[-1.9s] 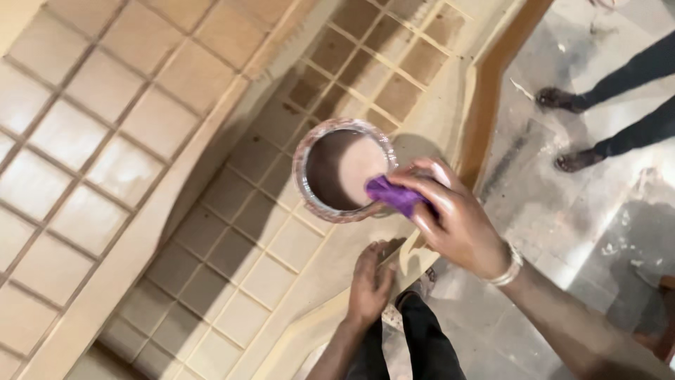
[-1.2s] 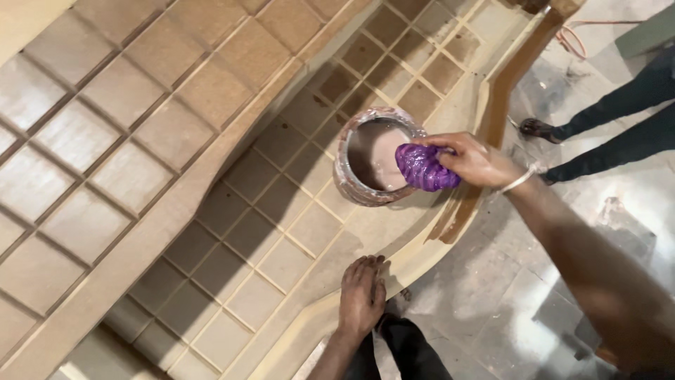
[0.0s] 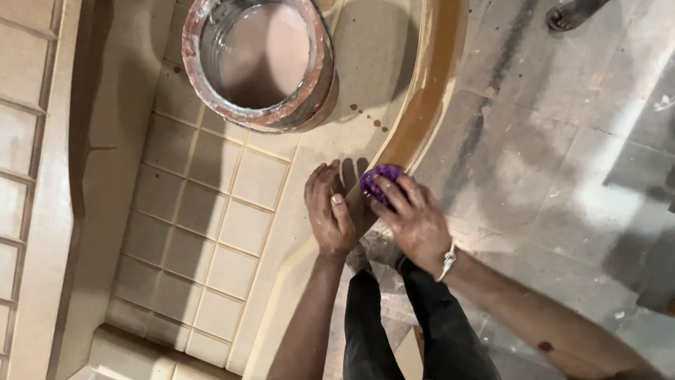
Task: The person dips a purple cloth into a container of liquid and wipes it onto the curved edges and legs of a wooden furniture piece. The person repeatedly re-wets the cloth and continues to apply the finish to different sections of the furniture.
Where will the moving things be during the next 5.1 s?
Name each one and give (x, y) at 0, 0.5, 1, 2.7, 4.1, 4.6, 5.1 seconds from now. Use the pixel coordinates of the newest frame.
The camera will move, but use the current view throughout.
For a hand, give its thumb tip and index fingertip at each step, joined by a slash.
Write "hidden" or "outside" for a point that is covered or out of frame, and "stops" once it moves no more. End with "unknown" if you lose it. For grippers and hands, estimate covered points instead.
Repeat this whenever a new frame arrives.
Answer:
purple cloth: (382, 183) (402, 127) (369, 194) (429, 154) (454, 44) (445, 36) (401, 149)
small sandpaper piece: (334, 182) (321, 196) (277, 248) (339, 208) hidden hidden hidden
left hand: (338, 193)/(338, 169) (312, 205)/(315, 184) (259, 258)/(264, 237) (327, 210)/(338, 198) (397, 88)/(392, 59) (394, 88)/(390, 59) (380, 84)/(381, 56)
right hand: (394, 197)/(378, 185) (418, 132)/(406, 116) (374, 210)/(363, 194) (430, 155)/(442, 146) (444, 81)/(452, 51) (451, 61)/(436, 44) (412, 149)/(398, 131)

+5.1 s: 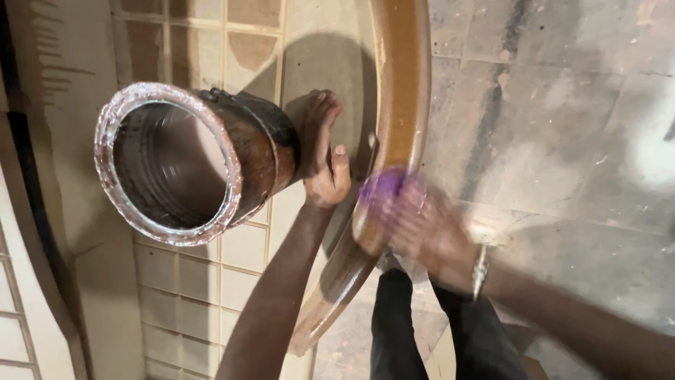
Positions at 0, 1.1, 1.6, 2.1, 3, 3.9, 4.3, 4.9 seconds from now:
purple cloth: (384, 192) (405, 52) outside outside (187, 148) (328, 137) (422, 230) (403, 222)
small sandpaper piece: hidden hidden hidden hidden (295, 286) (306, 267) hidden hidden
left hand: (338, 141)/(335, 104) (343, 146)/(333, 103) (346, 139)/(334, 104) (356, 139)/(335, 99) (288, 299)/(286, 278) (295, 283)/(294, 261) (354, 190)/(352, 158) (368, 103)/(360, 73)
right hand: (398, 188)/(376, 175) (438, 2)/(403, 1) outside (420, 16)/outside (200, 146)/(181, 135) (348, 135)/(330, 114) (425, 230)/(422, 204) (398, 230)/(408, 210)

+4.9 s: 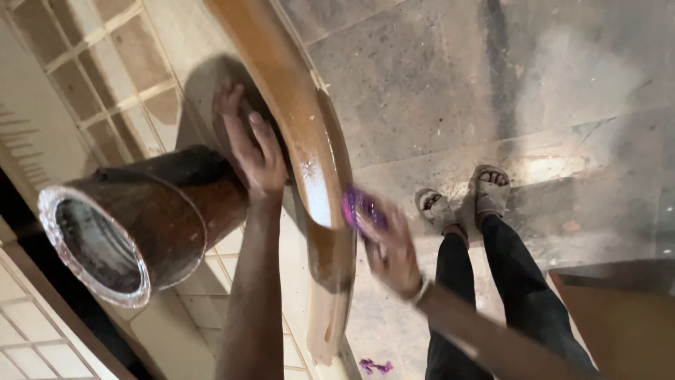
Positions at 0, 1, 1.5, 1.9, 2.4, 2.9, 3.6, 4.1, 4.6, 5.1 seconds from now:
purple cloth: (363, 211) (285, 15) (321, 75) (333, 109) (347, 149) (366, 218) (358, 204) (340, 332) (171, 287) (135, 204)
brown metal paint can: (142, 224) (142, 224) (142, 224) (142, 224) (142, 224) (142, 224) (142, 224) (142, 224) (142, 224) (152, 201)
left hand: (252, 115)/(240, 88) (250, 93)/(239, 58) (250, 91)/(235, 58) (252, 87)/(238, 56) (254, 90)/(237, 53) (262, 138)/(259, 100) (278, 258)/(262, 232) (284, 251)/(263, 226) (275, 251)/(243, 229) (153, 220)/(124, 205)
right hand: (367, 220)/(355, 199) (307, 41)/(284, 11) (332, 85)/(307, 58) unknown

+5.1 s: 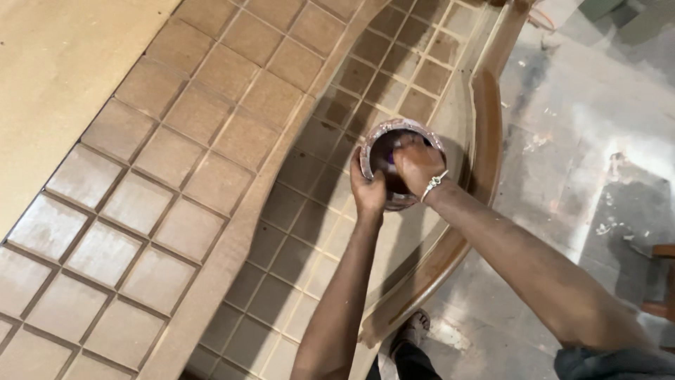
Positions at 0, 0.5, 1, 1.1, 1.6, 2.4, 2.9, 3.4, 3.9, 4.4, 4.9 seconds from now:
purple cloth: (391, 157) (401, 205) (371, 260) (368, 279) (352, 369) outside outside outside outside outside outside
brown metal paint can: (401, 165) (365, 210) (306, 255) (304, 256) (296, 269) stops
small sandpaper piece: hidden hidden hidden hidden (280, 342) hidden hidden hidden (323, 328) (318, 339) (318, 346)
left hand: (379, 170)/(359, 147) (343, 220)/(323, 190) (287, 270)/(264, 246) (283, 269)/(258, 250) (286, 344)/(269, 320) (310, 341)/(307, 314) (310, 342)/(308, 317) (314, 344)/(310, 317) (319, 350)/(323, 327) (319, 349)/(318, 324) (323, 354)/(320, 328)
right hand: (401, 163)/(403, 163) (405, 195)/(392, 189) (383, 260)/(371, 249) (381, 278)/(368, 268) (354, 373)/(357, 351) outside outside outside outside outside outside

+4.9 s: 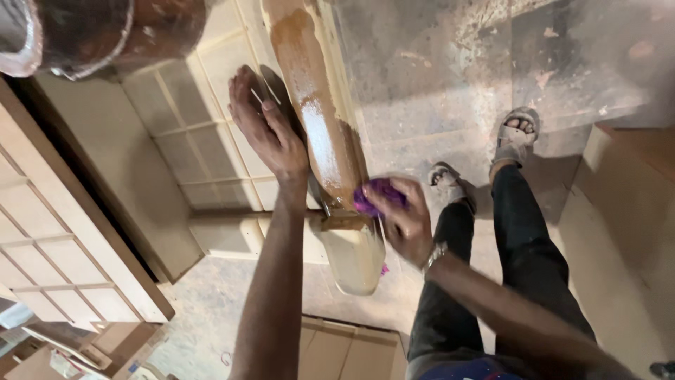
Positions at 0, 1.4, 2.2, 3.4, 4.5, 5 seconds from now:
purple cloth: (380, 197) outside (286, 21) (371, 157) outside outside
small sandpaper piece: (259, 95) hidden hidden (272, 88) stops
right hand: (388, 200)/(365, 181) outside (292, 3)/(271, 3) (371, 166)/(367, 146) outside (342, 13)/outside

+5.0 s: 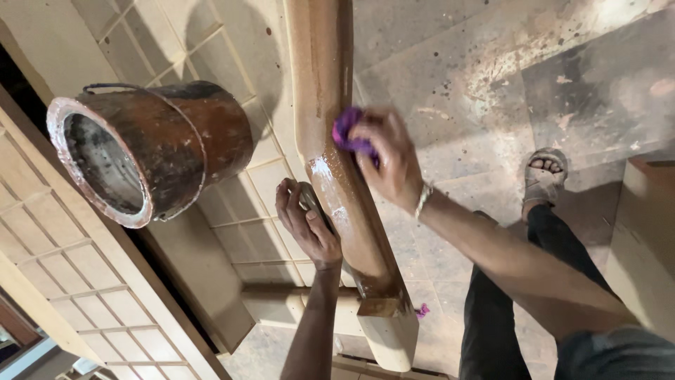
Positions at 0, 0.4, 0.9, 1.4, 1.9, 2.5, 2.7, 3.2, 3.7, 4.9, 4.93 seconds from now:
purple cloth: (353, 133) outside (337, 78) (365, 255) (324, 183) (322, 237) (341, 278) (272, 89) outside outside (299, 27)
left hand: (309, 211)/(298, 185) (310, 211)/(299, 186) (308, 211)/(298, 187) (295, 217)/(281, 192) (287, 216)/(274, 191) (280, 203)/(278, 174) (290, 190)/(286, 166) (299, 179)/(284, 163) (292, 179)/(289, 165) (291, 181)/(287, 172) (290, 179)/(285, 171)
right hand: (361, 138)/(353, 116) (378, 20)/outside (333, 80)/(323, 48) (388, 273)/(352, 263) (362, 211)/(329, 206) (342, 260)/(330, 257) (361, 284)/(344, 285) (300, 102)/(285, 119) outside outside (294, 44)/(274, 55)

